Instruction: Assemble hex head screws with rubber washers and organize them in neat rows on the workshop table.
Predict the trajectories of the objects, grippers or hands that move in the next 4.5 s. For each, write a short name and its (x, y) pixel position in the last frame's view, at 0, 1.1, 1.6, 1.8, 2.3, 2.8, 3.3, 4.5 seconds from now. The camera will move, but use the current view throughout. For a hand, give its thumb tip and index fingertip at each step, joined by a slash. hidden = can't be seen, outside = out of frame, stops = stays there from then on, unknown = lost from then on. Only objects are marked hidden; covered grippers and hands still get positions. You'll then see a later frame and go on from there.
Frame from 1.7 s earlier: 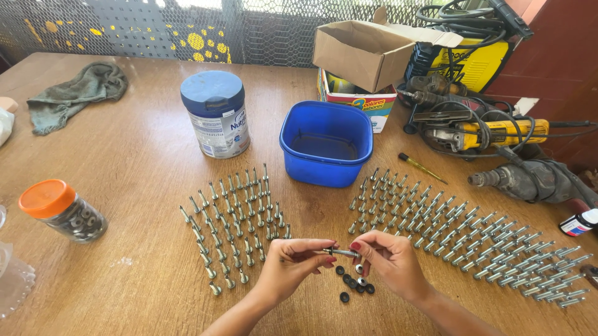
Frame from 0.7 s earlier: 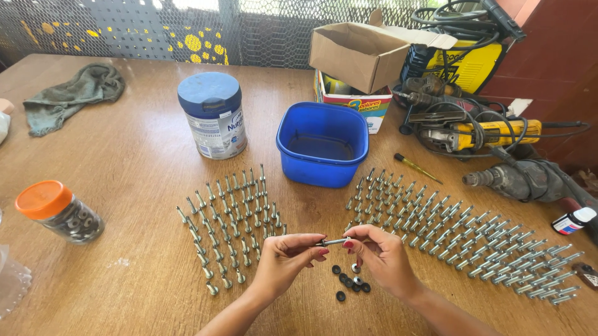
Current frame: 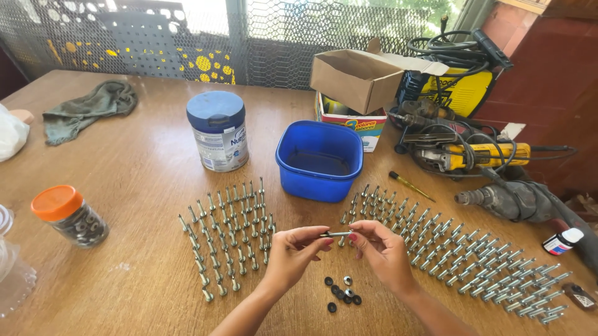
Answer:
hex head screw with rubber washer: (338, 234) (338, 237) (342, 242) stops
left hand: (330, 243)/(330, 230) (331, 244)/(330, 233) (335, 249)/(333, 235) (337, 252)/(335, 239) (335, 249)/(333, 239) (336, 254)/(337, 246) (332, 246)/(332, 240) (335, 249)/(335, 242)
right hand: (352, 239)/(347, 230) (350, 246)/(349, 233) (353, 243)/(349, 239) (355, 241)/(349, 244) (352, 245)/(351, 233) (354, 249)/(351, 248) (349, 251)/(346, 237) (352, 251)/(349, 240)

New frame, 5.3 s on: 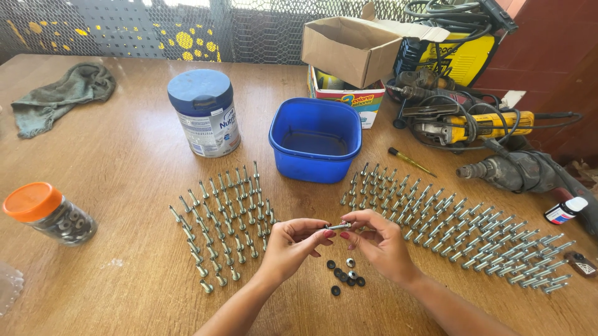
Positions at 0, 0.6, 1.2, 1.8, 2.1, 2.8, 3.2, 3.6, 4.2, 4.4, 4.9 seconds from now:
right hand: (343, 237)/(341, 221) (347, 233)/(343, 235) (345, 236)/(343, 224) (347, 232)/(345, 242) (343, 237)/(342, 223) (348, 233)/(347, 247) (344, 237)/(339, 225) (343, 241)/(341, 230) (346, 234)/(344, 244) (350, 231)/(350, 253) (343, 238)/(342, 227)

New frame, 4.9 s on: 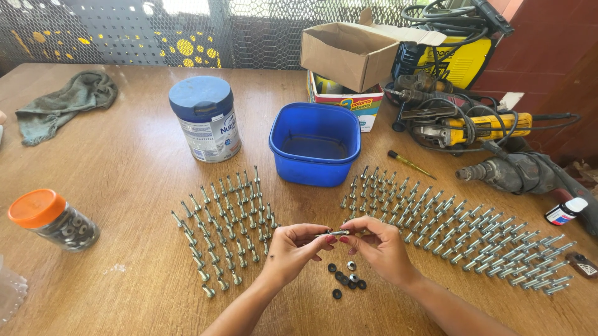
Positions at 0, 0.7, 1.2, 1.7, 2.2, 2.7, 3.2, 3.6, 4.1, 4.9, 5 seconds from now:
left hand: (331, 239)/(331, 232) (336, 245)/(335, 236) (331, 238)/(330, 231) (333, 243)/(333, 234) (331, 239)/(330, 230) (334, 242)/(333, 235) (338, 249)/(337, 240) (333, 240)/(331, 233) (335, 245)/(334, 236) stops
right hand: (343, 241)/(342, 230) (346, 234)/(344, 246) (341, 242)/(339, 228) (344, 237)/(340, 243) (342, 240)/(338, 237) (343, 240)/(340, 235) (346, 233)/(348, 257) (338, 245)/(339, 233) (344, 239)/(342, 246) (341, 244)/(341, 239) (342, 242)/(341, 241)

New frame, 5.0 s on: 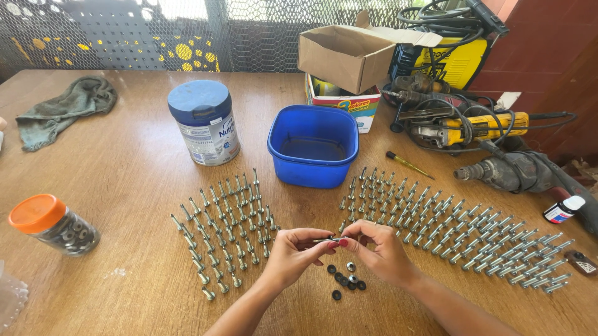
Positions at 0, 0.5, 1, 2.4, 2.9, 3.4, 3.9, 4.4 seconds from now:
right hand: (341, 243)/(340, 242) (343, 238)/(351, 260) (339, 243)/(339, 237) (340, 240)/(337, 243) (343, 236)/(354, 261) (337, 241)/(334, 245) (342, 237)/(351, 262) (338, 241)/(337, 245)

